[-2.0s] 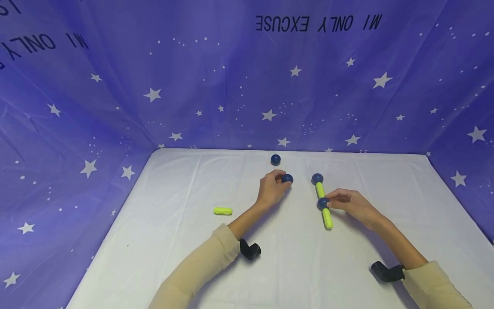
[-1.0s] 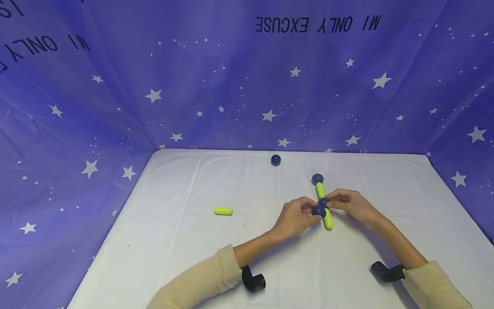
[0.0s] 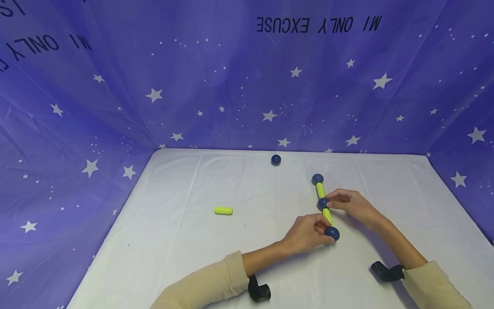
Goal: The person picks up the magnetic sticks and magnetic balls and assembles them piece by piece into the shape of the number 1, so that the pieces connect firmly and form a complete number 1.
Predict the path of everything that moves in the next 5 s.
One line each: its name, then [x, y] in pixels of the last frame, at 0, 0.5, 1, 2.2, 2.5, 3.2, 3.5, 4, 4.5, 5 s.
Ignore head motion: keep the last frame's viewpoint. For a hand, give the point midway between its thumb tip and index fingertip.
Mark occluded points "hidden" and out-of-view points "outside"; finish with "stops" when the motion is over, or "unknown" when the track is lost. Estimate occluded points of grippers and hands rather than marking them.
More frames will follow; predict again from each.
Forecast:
left hand: [332, 236] [332, 237] [331, 237] [331, 236] [331, 236] [331, 237] [330, 237] [330, 236] [318, 232] [268, 214]

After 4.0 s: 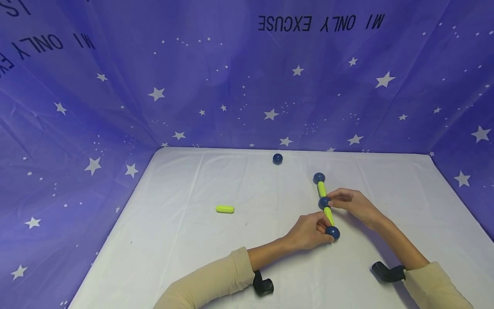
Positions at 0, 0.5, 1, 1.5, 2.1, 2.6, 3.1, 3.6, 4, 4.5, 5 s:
yellow-green magnetic stick: [225, 209] [225, 209] [225, 209] [225, 209] [226, 208] [228, 209] [256, 213] [292, 224] [314, 242] [333, 252] [335, 252]
left hand: [331, 235] [320, 231] [269, 212] [229, 201] [227, 208] [228, 211] [255, 217] [291, 230] [314, 244] [333, 255] [335, 256]

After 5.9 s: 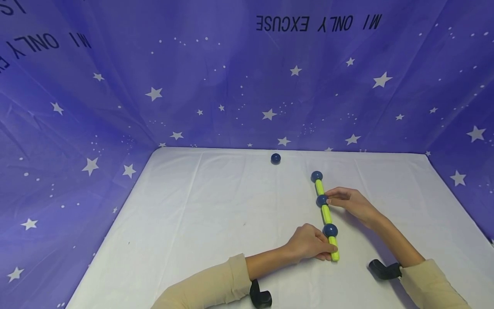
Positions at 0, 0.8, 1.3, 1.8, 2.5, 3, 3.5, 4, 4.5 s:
dark blue magnetic ball: [276, 158] [276, 158] [276, 158] [276, 158] [276, 158] [275, 158] [277, 158] [285, 164] [296, 178]
left hand: [334, 253] [329, 250] [304, 211] [286, 177] [274, 158] [274, 156] [276, 158] [284, 164] [294, 178]

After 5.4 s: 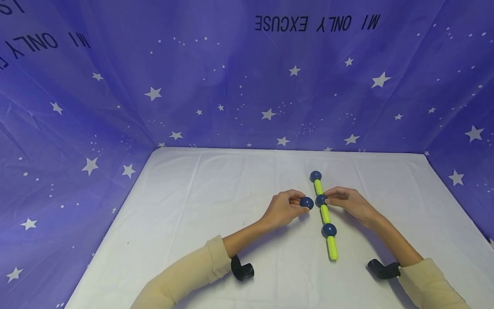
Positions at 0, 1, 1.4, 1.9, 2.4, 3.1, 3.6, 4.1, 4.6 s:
dark blue magnetic ball: [306, 203] [316, 225] [316, 230] [319, 239] [323, 251] [327, 259] stops
left hand: [307, 205] [315, 228] [317, 233] [320, 244] [322, 255] [326, 264] stops
right hand: [324, 199] [324, 199] [324, 199] [324, 199] [324, 199] [327, 199] [331, 214] [333, 242] [330, 248]

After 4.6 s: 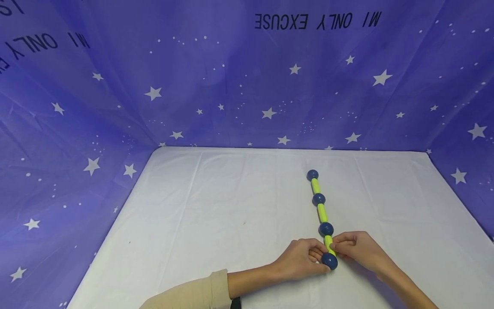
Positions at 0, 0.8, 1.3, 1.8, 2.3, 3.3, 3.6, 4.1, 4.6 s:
dark blue magnetic ball: [326, 229] [325, 229] [324, 229] [324, 228] [323, 228] [320, 227] [318, 226] [314, 224] [309, 222]
yellow-green magnetic stick: [329, 245] [329, 246] [328, 246] [327, 245] [327, 245] [324, 243] [323, 242] [318, 240] [314, 238]
dark blue magnetic ball: [330, 261] [330, 266] [331, 266] [331, 267] [332, 267] [329, 264] [328, 262] [323, 260] [318, 258]
chain of two blue balls and two yellow sticks: [318, 199] [317, 199] [317, 199] [317, 199] [317, 199] [314, 197] [312, 197] [310, 195] [308, 194]
left hand: [328, 265] [330, 269] [330, 270] [331, 269] [331, 269] [329, 266] [327, 265] [322, 263] [318, 261]
right hand: [331, 247] [331, 246] [330, 246] [330, 246] [329, 245] [326, 242] [324, 242] [320, 239] [316, 237]

